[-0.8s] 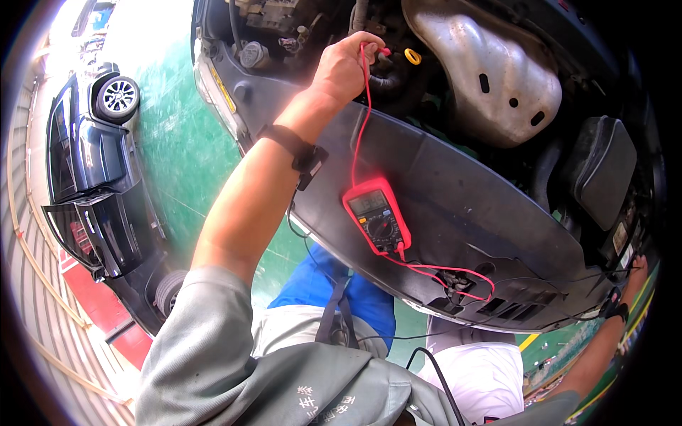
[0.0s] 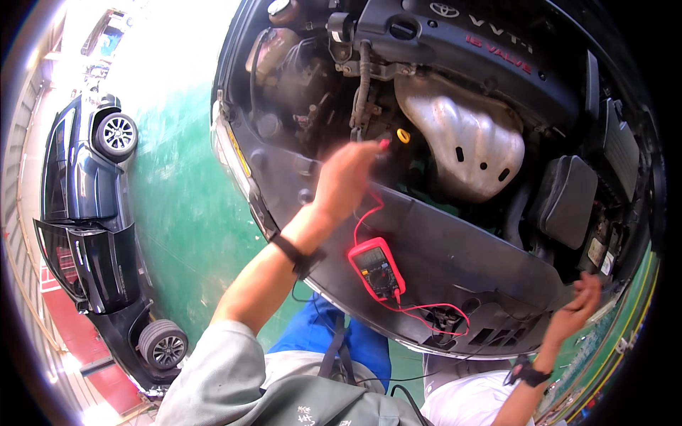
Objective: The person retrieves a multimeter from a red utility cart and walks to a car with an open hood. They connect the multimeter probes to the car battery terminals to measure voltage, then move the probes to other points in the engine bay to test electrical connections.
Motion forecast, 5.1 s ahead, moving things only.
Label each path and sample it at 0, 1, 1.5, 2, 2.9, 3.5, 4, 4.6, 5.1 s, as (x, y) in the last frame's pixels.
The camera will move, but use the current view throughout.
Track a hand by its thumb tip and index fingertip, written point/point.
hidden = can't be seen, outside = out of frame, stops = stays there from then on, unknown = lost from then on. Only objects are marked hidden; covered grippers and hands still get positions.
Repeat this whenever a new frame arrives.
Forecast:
red multimeter probe: (382, 146) (295, 169) (299, 172) (299, 174) (287, 170) (285, 165) (283, 164) (373, 127) (388, 120)
black multimeter probe: hidden (486, 247) (489, 248) (489, 249) (493, 229) (487, 226) stops
left hand: (365, 156)/(376, 147) (287, 198)/(293, 187) (288, 202)/(293, 188) (288, 203)/(292, 190) (283, 195)/(289, 189) (280, 193)/(285, 188) (279, 190)/(283, 186) (360, 162)/(371, 145) (388, 149)/(392, 133)
right hand: (587, 291)/(592, 274) (482, 248)/(488, 236) (485, 248)/(492, 237) (485, 250)/(491, 237) (475, 250)/(478, 234) (468, 246)/(472, 230) stops

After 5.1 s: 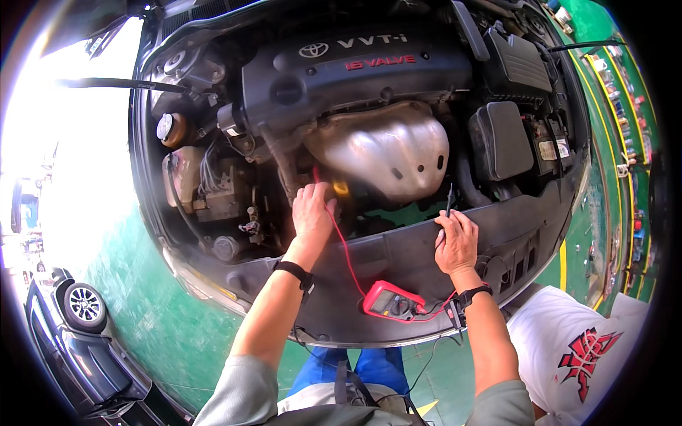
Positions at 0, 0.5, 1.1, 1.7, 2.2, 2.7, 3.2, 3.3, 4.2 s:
red multimeter probe: (317, 178) (314, 185) (317, 191) (311, 191) (317, 191) (313, 189) (312, 190) (312, 191) (317, 188)
left hand: (332, 202)/(327, 186) (326, 200)/(320, 195) (327, 205)/(323, 200) (313, 192)/(312, 186) (317, 188)/(316, 188) (310, 183)/(309, 185) (310, 183)/(310, 187) (309, 185)/(309, 189) (317, 178)/(314, 185)

